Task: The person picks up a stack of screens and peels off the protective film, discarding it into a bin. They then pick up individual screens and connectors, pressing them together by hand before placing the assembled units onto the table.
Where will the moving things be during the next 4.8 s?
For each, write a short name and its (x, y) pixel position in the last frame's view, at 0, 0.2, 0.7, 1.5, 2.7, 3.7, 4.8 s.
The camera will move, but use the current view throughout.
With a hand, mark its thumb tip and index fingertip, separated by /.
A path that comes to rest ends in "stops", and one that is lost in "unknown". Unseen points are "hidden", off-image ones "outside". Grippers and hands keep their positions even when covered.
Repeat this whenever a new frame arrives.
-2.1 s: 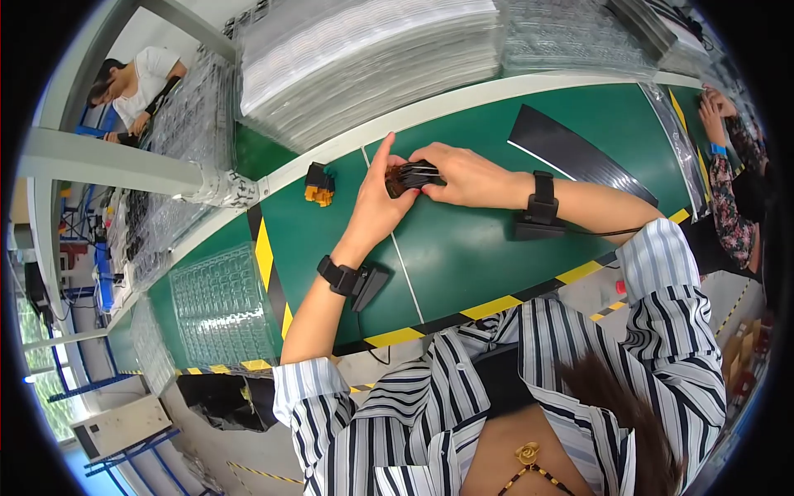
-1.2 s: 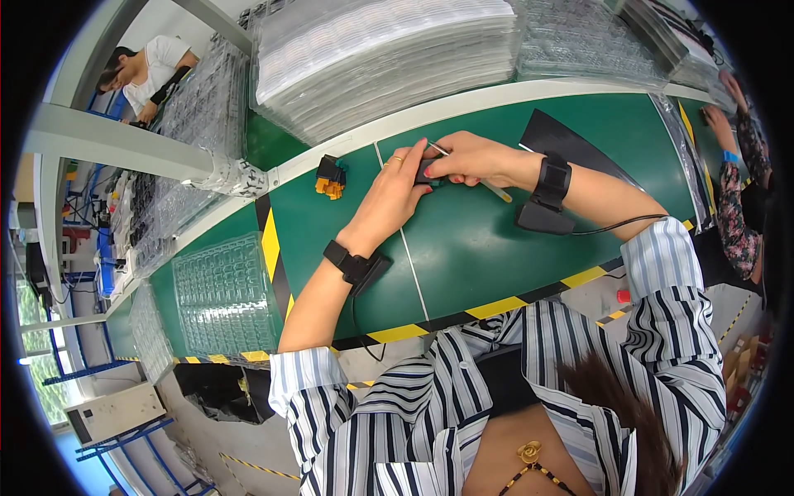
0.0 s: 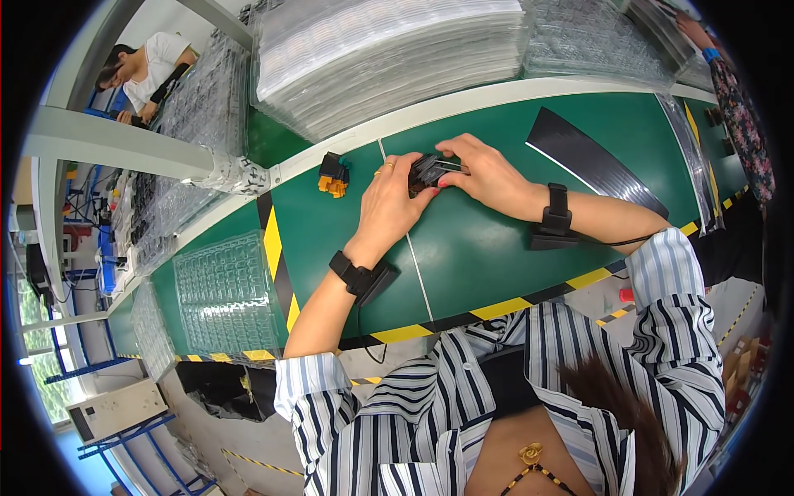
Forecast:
stack of small black screens with orange connectors: (432, 172) (431, 173) (424, 174) (419, 170) (379, 164) (368, 159) (368, 159)
metal tweezers: (449, 165) (447, 168) (442, 162) (435, 151) (369, 135) hidden hidden
white protective sheet: (382, 38) (382, 38) (382, 38) (382, 38) (382, 38) (369, 21) (370, 3)
left hand: (432, 191)/(419, 158) (431, 190)/(419, 159) (425, 192)/(409, 160) (399, 181)/(402, 161) (391, 186)/(364, 165) (259, 119)/(252, 103) (291, 69)/(282, 50)
right hand: (448, 180)/(439, 140) (450, 185)/(437, 151) (436, 185)/(420, 158) (438, 182)/(420, 160) (386, 159)/(365, 145) (488, 3)/outside outside

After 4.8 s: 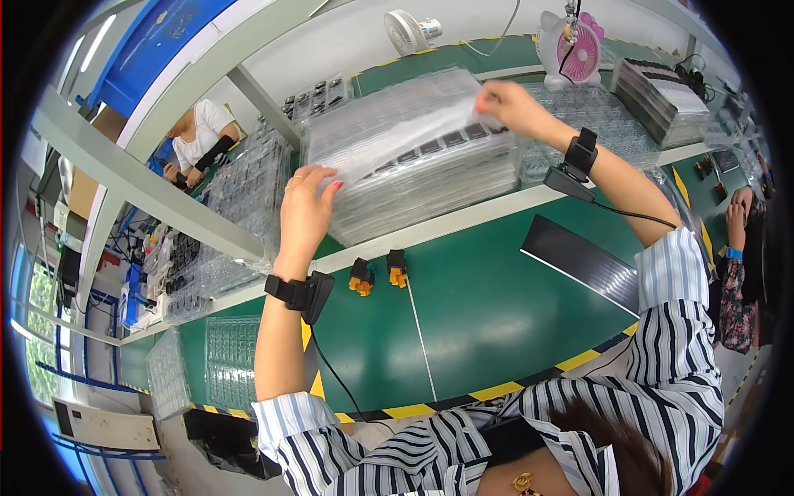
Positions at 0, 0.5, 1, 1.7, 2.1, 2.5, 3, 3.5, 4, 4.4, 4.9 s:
white protective sheet: (397, 126) (352, 161) (128, 444) (249, 422) (262, 427) (223, 446) (241, 418) (246, 428) (224, 438) (224, 442) (209, 454)
left hand: (335, 185)/(328, 167) (316, 175)/(306, 137) (169, 467)/(155, 467) (263, 419)/(260, 429) (274, 435)/(270, 441) (238, 446)/(238, 449) (255, 437)/(254, 438) (265, 435)/(266, 435) (237, 439)/(237, 439) (237, 441)/(237, 442) (219, 463)/(220, 467)
right hand: (480, 108)/(482, 108) (406, 113)/(394, 106) (502, 116)/(496, 113) (536, 145)/(534, 144) (543, 151)/(540, 149) (546, 158)/(541, 154) (418, 223)/(413, 217) (296, 443)/(280, 437) (281, 427)/(269, 423) (278, 427)/(276, 427) (282, 427)/(282, 427)

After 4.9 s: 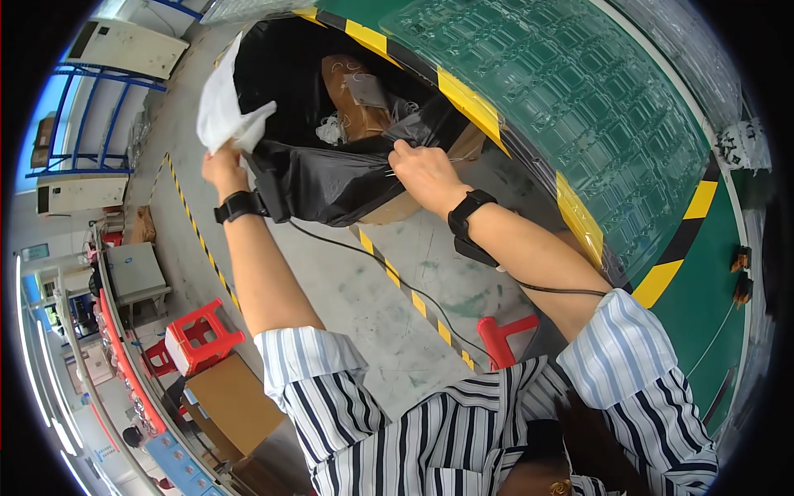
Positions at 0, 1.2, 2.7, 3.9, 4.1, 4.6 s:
white protective sheet: (227, 112) (390, 132) stops
clear plastic tray: hidden hidden hidden (683, 42) (564, 95) (628, 105)
bin with black bag liner: (347, 122) (412, 155) stops
left hand: (223, 133)/(219, 138) (302, 88)/(274, 78) unknown
right hand: (403, 167)/(403, 167) (460, 312)/(458, 303) unknown

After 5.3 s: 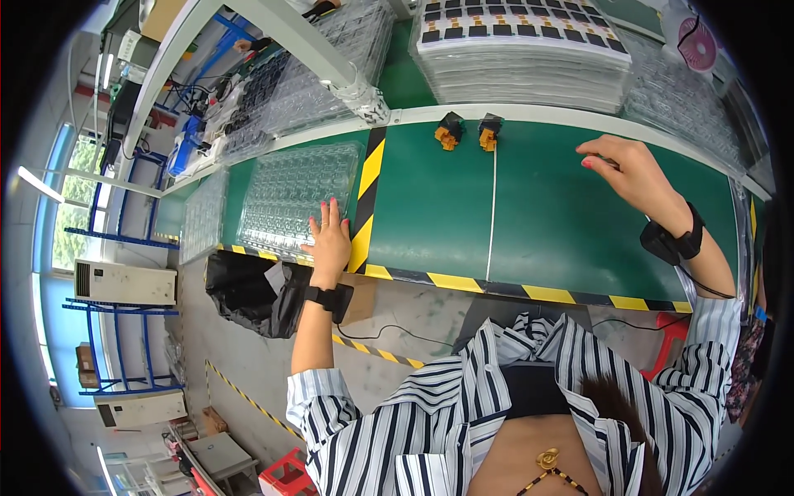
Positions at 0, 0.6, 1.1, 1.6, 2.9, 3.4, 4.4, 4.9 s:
metal tweezers: hidden outside (619, 41) (619, 29) (561, 16) (548, 3) (519, 9) (522, 11)
clear plastic tray: (298, 198) (301, 158) stops
bunch of small black screens with orange connectors: (432, 39) (432, 39) (428, 43) (430, 41) (485, 36) (476, 17) (495, 29) (499, 25)
left hand: (347, 223)/(333, 202) (376, 79)/(374, 63) (427, 40)/(420, 38) (429, 35)/(411, 35) (488, 39)/(471, 27) (488, 17)/(478, 15) (496, 27)/(497, 26) (489, 18)/(492, 17)
right hand: (590, 162)/(584, 150) (616, 17)/(615, 13) (614, 52)/(619, 48) (609, 44)/(625, 47) (548, 31)/(566, 36) (529, 21)/(548, 32) (502, 19)/(517, 29) (505, 24)/(516, 32)

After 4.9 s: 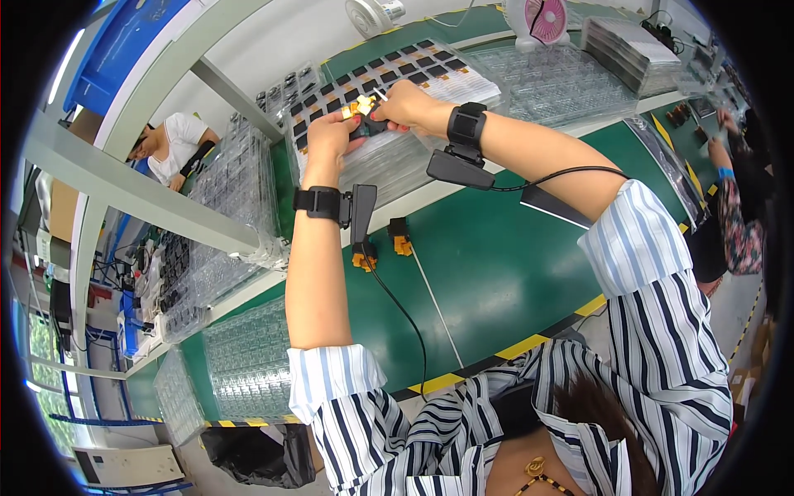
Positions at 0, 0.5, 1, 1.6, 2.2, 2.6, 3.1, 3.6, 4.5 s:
metal tweezers: (381, 95) hidden hidden (448, 16) (450, 42) (452, 58) (436, 57) (443, 41) (430, 20)
bunch of small black screens with orange connectors: (365, 122) (377, 122) (397, 106) (387, 108) (412, 106) (398, 109) (384, 112) stops
left hand: (353, 118)/(355, 114) (358, 120)/(376, 112) (373, 89)/(399, 89) (360, 90)/(382, 93) (390, 88)/(411, 91) (389, 87)/(402, 95) (373, 90)/(385, 97) (367, 96)/(381, 101) (373, 96)/(386, 103)
right hand: (370, 117)/(383, 120) (381, 121)/(384, 123) (400, 104)/(406, 92) (439, 25)/(443, 26) (433, 101)/(424, 94) (457, 62)/(447, 55) (437, 72)/(436, 70) (448, 55)/(439, 49) (424, 58)/(425, 53)

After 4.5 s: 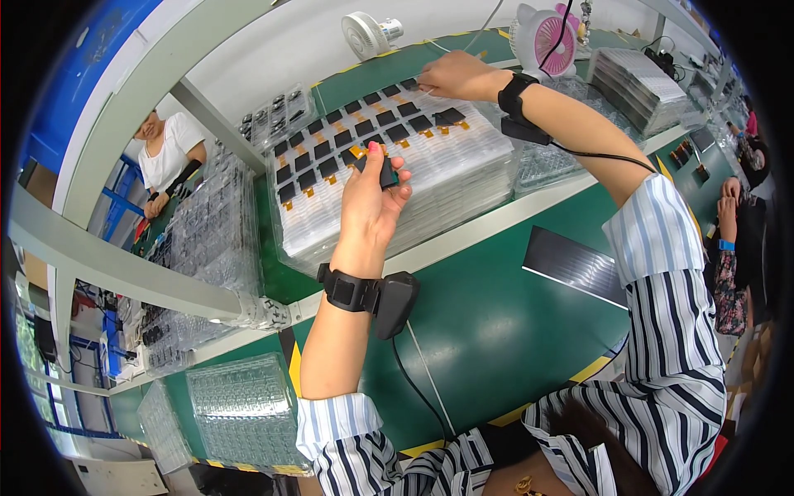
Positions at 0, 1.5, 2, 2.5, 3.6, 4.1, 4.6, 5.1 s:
metal tweezers: (439, 48) hidden (431, 66) hidden hidden hidden hidden (372, 94)
bunch of small black screens with orange connectors: (382, 170) (388, 166) (389, 167) (389, 168) (337, 179) (326, 174) (301, 185) (300, 199)
left hand: (371, 143)/(384, 152) (379, 142)/(392, 155) (381, 143)/(394, 156) (381, 143)/(393, 154) (307, 157)/(331, 162) (298, 168)/(327, 156) (265, 187)/(298, 174) (265, 197)/(289, 187)
right hand: (429, 94)/(430, 87) (412, 117)/(404, 110) (398, 107)/(397, 102) (381, 114)/(381, 102) (358, 134)/(363, 126) (345, 159)/(333, 149) (314, 142)/(320, 136) (330, 142)/(334, 135)

